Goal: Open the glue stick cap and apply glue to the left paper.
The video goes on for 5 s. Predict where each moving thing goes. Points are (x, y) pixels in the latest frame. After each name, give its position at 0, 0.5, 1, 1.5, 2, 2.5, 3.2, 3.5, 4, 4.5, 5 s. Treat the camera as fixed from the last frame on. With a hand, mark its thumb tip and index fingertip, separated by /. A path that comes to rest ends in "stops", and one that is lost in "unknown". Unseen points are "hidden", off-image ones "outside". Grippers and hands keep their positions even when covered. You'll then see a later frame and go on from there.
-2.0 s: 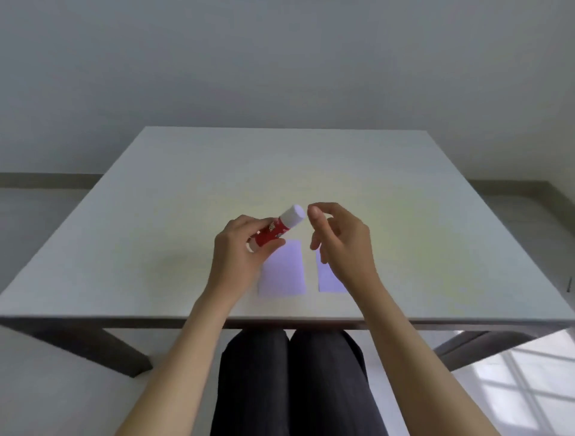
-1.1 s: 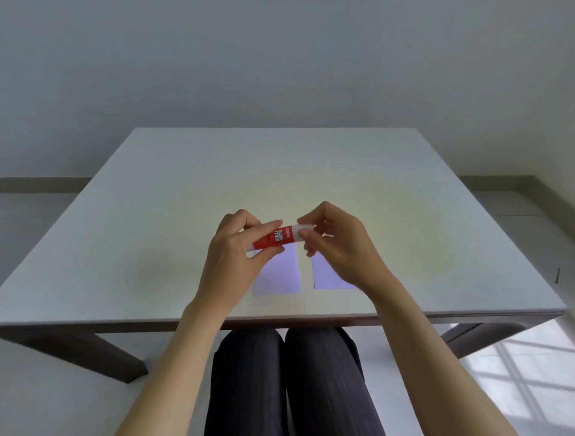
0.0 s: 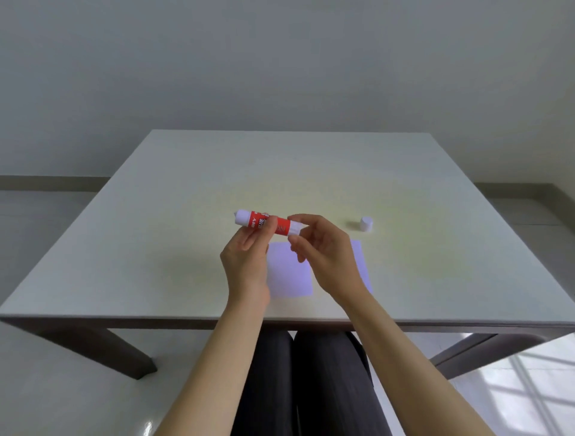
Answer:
red and white glue stick: (270, 224) (280, 228) (284, 228) (309, 225) (300, 247) (302, 247) (312, 246) (312, 263) (328, 271) (340, 252) (290, 252)
left hand: (272, 216)/(273, 216) (286, 222)/(289, 223) (289, 226)/(294, 222) (272, 252)/(268, 217) (281, 282)/(272, 230) (281, 282)/(260, 217) (279, 283)/(269, 227) (279, 284)/(275, 234) (279, 284)/(275, 235) (276, 282)/(275, 233) (294, 246)/(296, 243)
right hand: (293, 232)/(289, 222) (303, 227)/(297, 253) (309, 224)/(297, 262) (320, 224)/(312, 232) (296, 250)/(293, 239) (298, 251)/(296, 239) (308, 247)/(306, 240) (309, 262)/(305, 259) (324, 270)/(319, 268) (347, 250)/(335, 247) (294, 261)/(280, 264)

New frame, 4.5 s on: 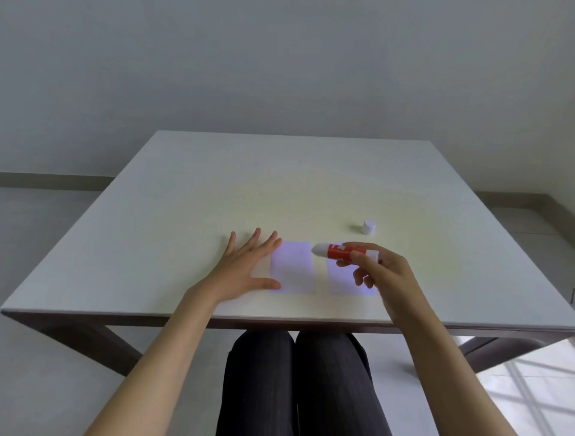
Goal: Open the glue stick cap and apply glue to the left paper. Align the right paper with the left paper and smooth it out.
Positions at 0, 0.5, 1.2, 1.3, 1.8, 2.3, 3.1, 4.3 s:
red and white glue stick: (345, 253) (296, 253) (254, 209) stops
lavender paper slip: (292, 267) (292, 267) (288, 270) (284, 276) (337, 223) (352, 242) (350, 263) (315, 266)
left hand: (281, 283)/(280, 234) (300, 246)/(302, 244) (258, 205)/(256, 212) (257, 206)/(254, 210) (264, 207)/(260, 200) (327, 250)/(328, 248) (330, 266)/(313, 253) (298, 273)/(282, 235)
right hand: (352, 251)/(341, 249) (300, 261)/(286, 264) (266, 328)/(277, 307) (276, 317)/(282, 320) (373, 243)/(368, 248) (377, 265)/(373, 269) (371, 279)/(374, 288) (341, 278)/(333, 252)

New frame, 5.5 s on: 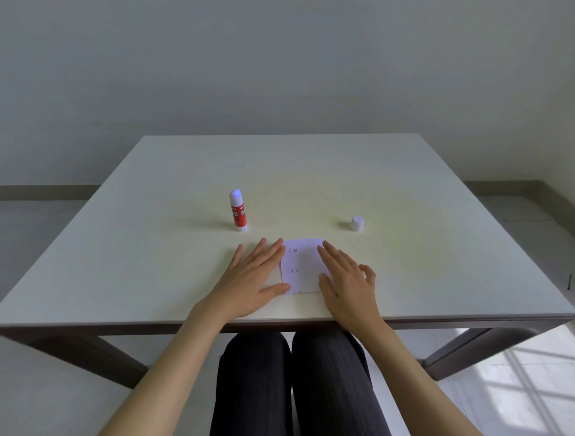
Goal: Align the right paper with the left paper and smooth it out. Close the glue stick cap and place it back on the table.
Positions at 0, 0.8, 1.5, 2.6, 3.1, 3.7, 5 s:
red and white glue stick: (238, 211) (238, 211) (238, 211) (238, 211) (278, 213) (296, 216) (294, 218)
left hand: (287, 281)/(284, 241) (292, 289)/(286, 243) (291, 289)/(287, 244) (242, 211)/(225, 200) (279, 209)/(284, 203) (298, 210)/(303, 206) (298, 209)/(293, 209)
right hand: (324, 274)/(319, 241) (301, 275)/(296, 243) (300, 284)/(297, 252) (328, 274)/(327, 247) (327, 249)/(360, 215) (315, 222)/(306, 231) (296, 240)/(309, 242)

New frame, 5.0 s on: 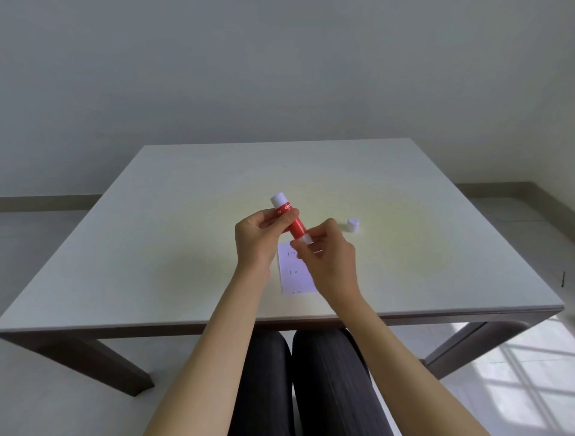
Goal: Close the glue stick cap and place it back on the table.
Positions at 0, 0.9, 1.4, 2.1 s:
red and white glue stick: (292, 219) (292, 227) (285, 240) (278, 237)
small white cap: (352, 225) (317, 213) (304, 231) (296, 232)
left hand: (296, 211)/(291, 211) (305, 231)/(298, 218) (300, 244)/(297, 231) (292, 242)/(286, 229)
right hand: (294, 240)/(307, 241) (312, 212)/(316, 205) (301, 229)/(310, 237) (291, 219)/(316, 243)

